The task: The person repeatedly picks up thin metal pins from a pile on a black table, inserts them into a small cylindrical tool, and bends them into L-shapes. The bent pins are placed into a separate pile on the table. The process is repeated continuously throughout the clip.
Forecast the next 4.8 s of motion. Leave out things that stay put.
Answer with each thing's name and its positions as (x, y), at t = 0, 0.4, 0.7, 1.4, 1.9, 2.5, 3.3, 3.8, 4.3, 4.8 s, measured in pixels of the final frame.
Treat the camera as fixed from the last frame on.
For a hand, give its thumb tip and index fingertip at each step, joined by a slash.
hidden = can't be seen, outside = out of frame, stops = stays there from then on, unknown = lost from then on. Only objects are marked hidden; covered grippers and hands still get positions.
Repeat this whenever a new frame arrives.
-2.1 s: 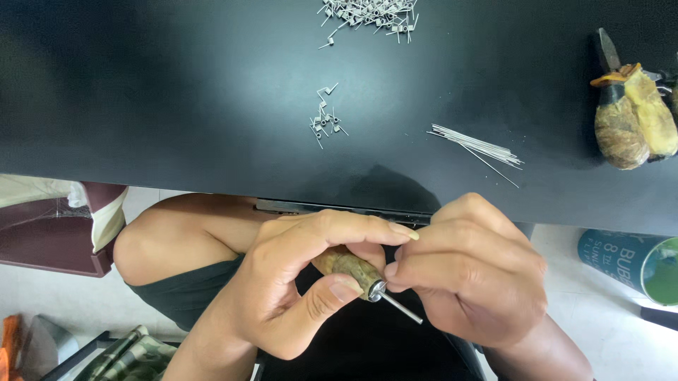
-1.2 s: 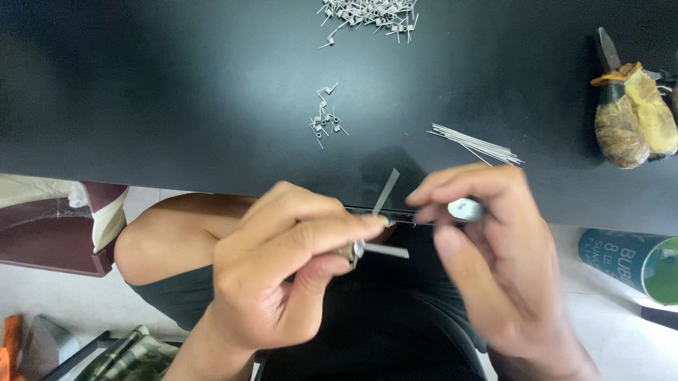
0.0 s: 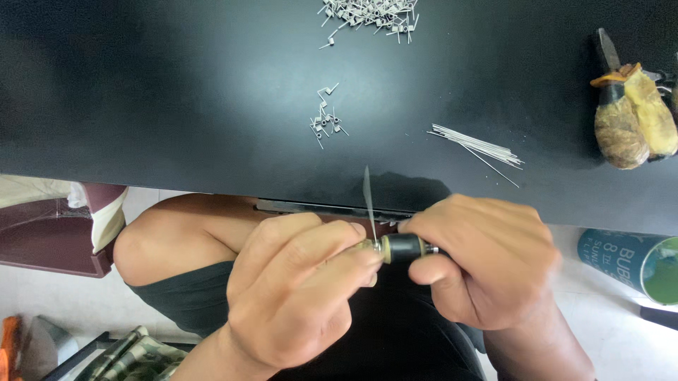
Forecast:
tan-handled tool with metal rod: (358, 252) (357, 240) (353, 245) (358, 237) (356, 225) (322, 169) (293, 191) (356, 264) (353, 281) (333, 234)
black cylindrical winding tool: (404, 249) (399, 237) (406, 238) (402, 234) (401, 221) (483, 162) (500, 160) (488, 208) (470, 274) (432, 231)
thin metal pin: (370, 206) (378, 285) (378, 277) (378, 260) (375, 232) (337, 158) hidden hidden hidden hidden
thin metal pin: hidden hidden hidden hidden hidden hidden hidden (390, 277) (378, 293) (358, 187)
left hand: (359, 251)/(370, 254) (344, 236)/(365, 241) (350, 234)/(387, 222) (341, 226)/(366, 230) (344, 210)/(355, 222) (331, 160)/(328, 160) (299, 193)/(306, 150) (355, 271)/(397, 213) (355, 288)/(396, 234) (326, 226)/(355, 207)
right hand: (424, 268)/(406, 245) (419, 217)/(416, 225) (438, 244)/(411, 247) (415, 234)/(419, 223) (394, 229)/(397, 206) (457, 164)/(462, 158) (476, 123)/(471, 142) (393, 258)/(396, 273) (381, 276)/(381, 285) (409, 247)/(424, 217)

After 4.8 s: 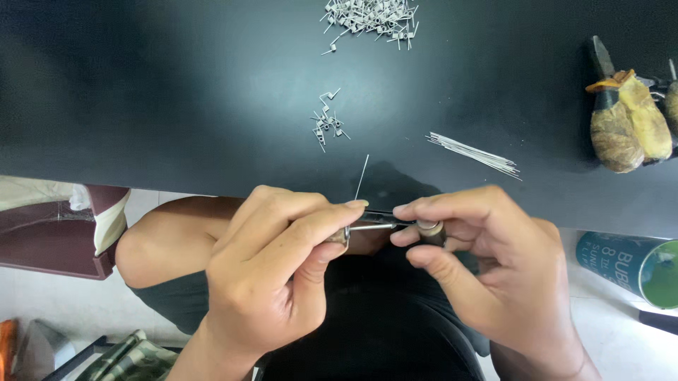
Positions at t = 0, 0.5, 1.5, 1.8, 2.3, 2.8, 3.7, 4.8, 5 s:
tan-handled tool with metal rod: (335, 235) (339, 247) (343, 249) (350, 252) (354, 248) (355, 243) (338, 223) (284, 177) (277, 183)
black cylindrical winding tool: (431, 233) (412, 238) (394, 241) (404, 244) (403, 240) (400, 239) (429, 212) hidden hidden
thin metal pin: (359, 188) (366, 207) (366, 261) (368, 253) (370, 240) (373, 226) (361, 217) hidden hidden
left hand: (328, 227)/(356, 209) (340, 244)/(363, 226) (340, 223)/(376, 221) (359, 227)/(388, 226) (355, 226)/(381, 224) (345, 235)/(358, 243) (341, 230)/(324, 220) (307, 164)/(287, 158) (280, 169)/(282, 151)
right hand: (409, 248)/(423, 219) (405, 238)/(400, 250) (402, 232)/(407, 244) (432, 242)/(431, 274) (422, 243)/(433, 259) (420, 253)/(406, 239) (421, 212)/(399, 196) (469, 134)/(467, 149) (471, 132)/(463, 135)

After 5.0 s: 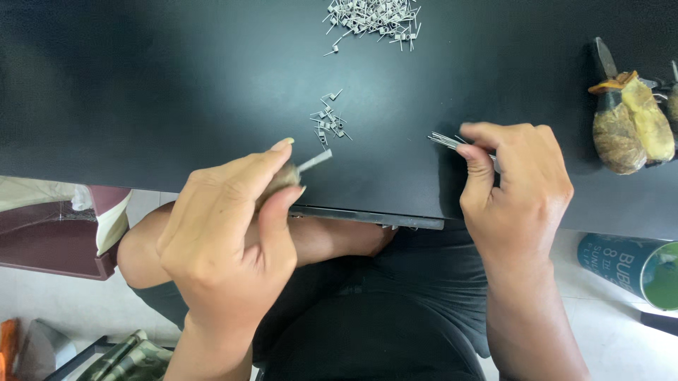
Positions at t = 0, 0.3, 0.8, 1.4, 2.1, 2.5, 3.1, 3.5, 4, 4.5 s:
tan-handled tool with metal rod: (280, 183) (322, 237) (354, 283) (356, 288) (342, 254) (360, 259) (345, 246) (352, 253) stops
black cylindrical winding tool: hidden (497, 196) (488, 235) (474, 291) (410, 245) (402, 252) (395, 238) (403, 247) (404, 243) (405, 240)
thin metal pin: hidden hidden (384, 290) (409, 281) (368, 205) (381, 287) (366, 255) hidden hidden hidden
left hand: (283, 170)/(285, 151) (321, 241)/(348, 197) (353, 292)/(400, 238) (363, 300)/(400, 245) (342, 249)/(367, 226) (363, 264)/(378, 235) (338, 221)/(376, 226) (351, 237)/(384, 228) (352, 230)/(388, 228) (349, 228)/(388, 223)
right hand: (474, 132)/(465, 136) (455, 181)/(448, 188) (395, 276)/(391, 284) (398, 299)/(393, 295) (422, 246)/(411, 260) (396, 272)/(415, 255) (407, 224)/(415, 239) (434, 251)/(417, 267) (437, 227)/(445, 278) (431, 217)/(436, 272)

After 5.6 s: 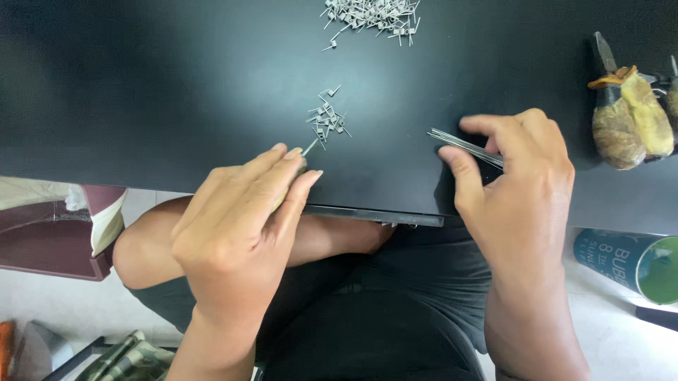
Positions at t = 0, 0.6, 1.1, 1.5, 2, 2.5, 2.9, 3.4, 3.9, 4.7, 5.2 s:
tan-handled tool with metal rod: (291, 173) (326, 228) (359, 281) (359, 282) (343, 250) (360, 250) (358, 244) (359, 239) (360, 239) (353, 236) (356, 228)
black cylindrical winding tool: hidden hidden hidden hidden (422, 243) (396, 246) (402, 240) (402, 235) (403, 234) (404, 229) (409, 223)
thin metal pin: hidden hidden (390, 293) (384, 292) (369, 193) (381, 262) (373, 200) (380, 223) (384, 267) (381, 239) (379, 224)
left hand: (311, 162)/(296, 160) (331, 235)/(355, 194) (356, 290)/(402, 242) (358, 292)/(400, 248) (341, 238)/(366, 219) (356, 255)/(375, 226) (357, 234)/(362, 257) (356, 231)/(353, 244) (347, 232)/(363, 237) (350, 222)/(385, 211) (350, 250)/(345, 262)
right hand: (448, 146)/(465, 128) (476, 136)/(475, 152) (416, 252)/(401, 283) (402, 262)/(394, 284) (424, 250)/(439, 247) (396, 249)/(406, 245) (413, 258)/(403, 224) (410, 246)/(408, 221) (413, 245)/(414, 220) (440, 233)/(403, 246) (418, 221)/(388, 229)

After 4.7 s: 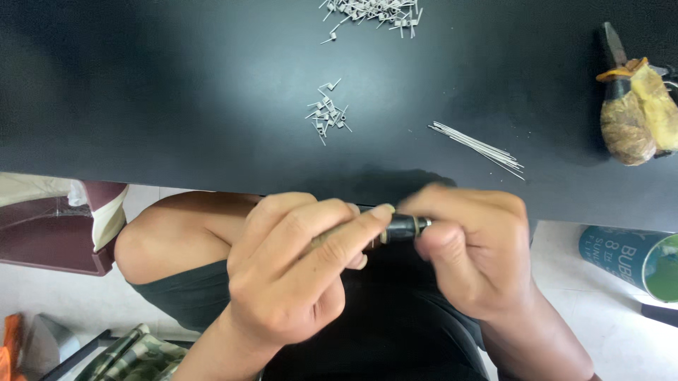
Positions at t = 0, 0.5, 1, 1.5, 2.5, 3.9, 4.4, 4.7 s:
tan-handled tool with metal rod: (349, 235) (353, 226) (295, 165) (315, 217) (345, 282) (358, 260) (353, 255) (352, 257)
black cylindrical winding tool: (402, 228) (406, 221) (458, 191) (498, 167) (458, 288) (400, 255) (406, 247) (400, 250)
thin metal pin: (378, 238) (376, 222) hidden hidden hidden hidden hidden hidden
thin metal pin: hidden hidden hidden (445, 146) (370, 301) (380, 293) (375, 243) (371, 214)
left hand: (344, 221)/(382, 210) (346, 249)/(341, 262) (319, 156)/(300, 152) (322, 224)/(339, 182) (346, 293)/(387, 235) (351, 259)/(370, 244) (362, 243)/(384, 231) (353, 252)/(354, 261)
right hand: (437, 233)/(401, 245) (415, 220)/(386, 228) (455, 144)/(474, 122) (473, 152)/(463, 154) (388, 276)/(380, 282) (395, 280)/(414, 255) (414, 286)/(395, 211) (420, 266)/(408, 246)

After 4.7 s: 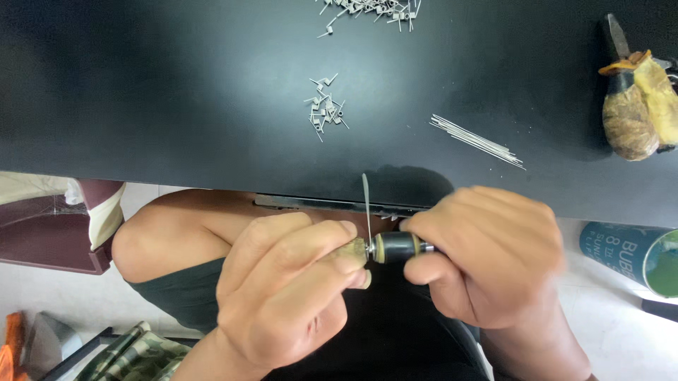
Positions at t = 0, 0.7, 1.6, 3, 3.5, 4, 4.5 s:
tan-handled tool with metal rod: (349, 255) (344, 248) (345, 223) (180, 108) (172, 143) outside (151, 37)
black cylindrical winding tool: (397, 248) (398, 243) (393, 219) hidden hidden hidden hidden
bundle of straight metal pins: (477, 141) (477, 141) (477, 141) (477, 141) (477, 141) (471, 158) (483, 180)
small pile of bent metal pins: (325, 108) (325, 108) (325, 108) (306, 120) (318, 130) stops
left hand: (349, 250)/(350, 259) (335, 239)/(381, 225) (360, 221)/(347, 238) (168, 91)/(206, 80) (189, 137)/(219, 130) outside (142, 17)/(188, 42)
right hand: (417, 265)/(406, 243) (433, 242)/(418, 272) (402, 219)/(394, 233) (297, 137)/(305, 90) (463, 139)/(509, 102) (465, 160)/(470, 163) (493, 172)/(498, 178)

